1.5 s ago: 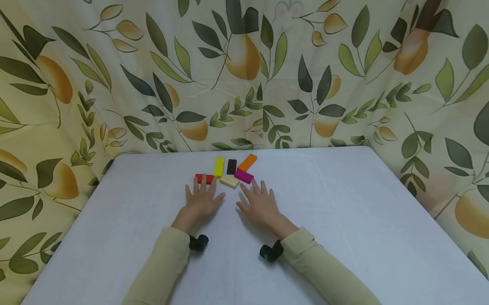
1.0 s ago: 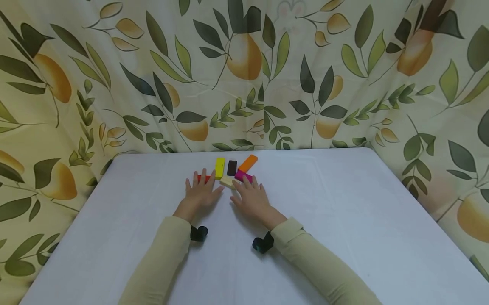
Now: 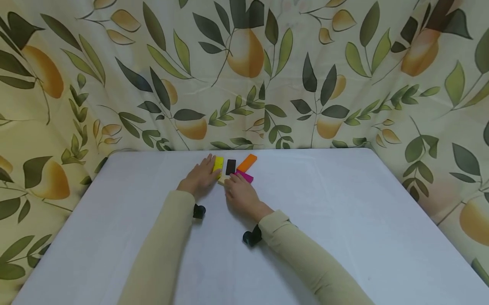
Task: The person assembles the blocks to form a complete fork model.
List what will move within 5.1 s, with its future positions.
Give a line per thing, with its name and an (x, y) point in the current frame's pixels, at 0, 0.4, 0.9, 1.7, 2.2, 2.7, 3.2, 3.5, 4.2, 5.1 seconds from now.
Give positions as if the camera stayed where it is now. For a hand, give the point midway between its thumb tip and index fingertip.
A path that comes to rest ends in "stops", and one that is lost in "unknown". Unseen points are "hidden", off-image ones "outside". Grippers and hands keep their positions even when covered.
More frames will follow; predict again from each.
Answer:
long yellow block: (219, 164) (221, 166) (221, 168) (222, 175) (222, 178) (223, 182) (224, 185) (224, 186) (225, 190) (230, 194)
natural wood block: (225, 180) (225, 181) (226, 183) (229, 188) (232, 192) (235, 196) (237, 200) (239, 202) (242, 207) (248, 213)
left hand: (226, 163) (229, 163) (231, 172) (232, 178) (235, 179) (235, 182) (236, 184) (237, 185) (237, 191) (242, 194)
right hand: (234, 188) (235, 188) (239, 190) (241, 195) (244, 198) (245, 201) (247, 205) (248, 207) (250, 213) (255, 220)

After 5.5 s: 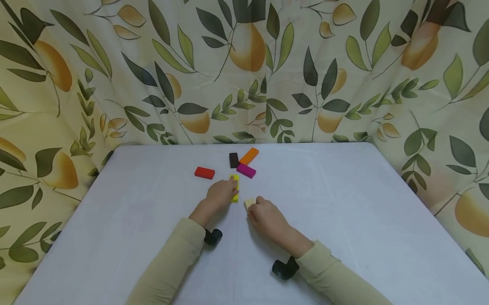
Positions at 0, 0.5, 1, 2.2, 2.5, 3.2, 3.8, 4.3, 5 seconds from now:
long yellow block: (235, 189) (237, 189) (235, 190) (237, 191) (239, 192) (244, 192) (246, 193) stops
natural wood block: (251, 207) (251, 209) (252, 212) (252, 216) (252, 217) (249, 220) (247, 220) stops
left hand: (246, 189) (248, 189) (246, 188) (247, 191) (249, 192) (255, 193) stops
right hand: (257, 213) (259, 214) (259, 210) (259, 214) (259, 215) (257, 217) (254, 219) (253, 221) (251, 222)

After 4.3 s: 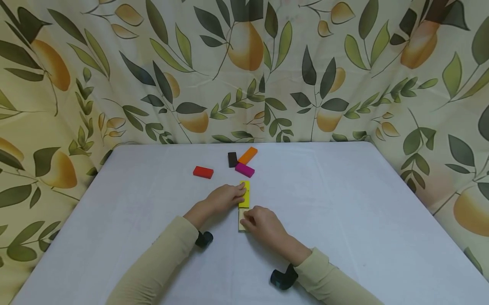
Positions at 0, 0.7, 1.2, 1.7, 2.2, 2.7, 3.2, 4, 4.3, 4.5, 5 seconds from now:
right hand: (251, 221) (250, 222) (250, 221) (250, 221) (250, 219) (250, 220) (250, 219) (250, 210) (248, 224) stops

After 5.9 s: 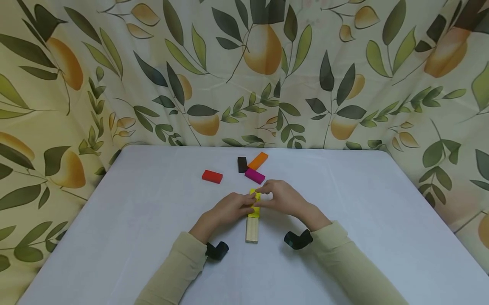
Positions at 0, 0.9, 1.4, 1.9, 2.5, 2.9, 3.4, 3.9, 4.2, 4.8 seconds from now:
long orange block: (258, 161) (258, 161) (258, 161) (258, 161) (258, 162) (259, 162) (268, 163) (279, 165) (281, 167) (282, 168)
right hand: (262, 200) (271, 170) (273, 161) (274, 160) (267, 161) (268, 162) (278, 163) (289, 165) (292, 167) (293, 169)

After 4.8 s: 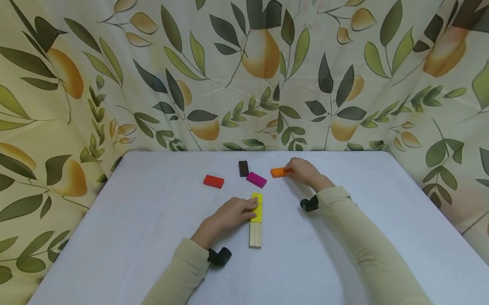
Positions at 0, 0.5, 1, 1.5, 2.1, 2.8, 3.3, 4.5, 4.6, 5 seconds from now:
long orange block: (283, 171) (284, 174) (284, 176) (283, 179) (280, 181) (279, 182) (275, 182) (267, 184) stops
magenta block: (257, 180) (257, 180) (257, 180) (257, 180) (257, 180) (256, 179) (252, 180) (246, 181) stops
right hand: (294, 172) (295, 175) (296, 177) (295, 180) (292, 184) (290, 185) (285, 185) (278, 185) stops

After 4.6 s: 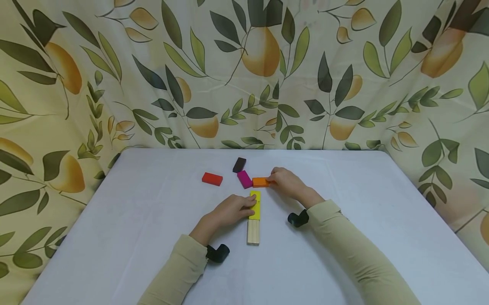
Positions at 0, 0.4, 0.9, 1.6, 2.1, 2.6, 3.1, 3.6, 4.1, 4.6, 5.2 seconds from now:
long orange block: (265, 182) (262, 183) (262, 183) (260, 184) (258, 184) (256, 184) (256, 185) (254, 185) stops

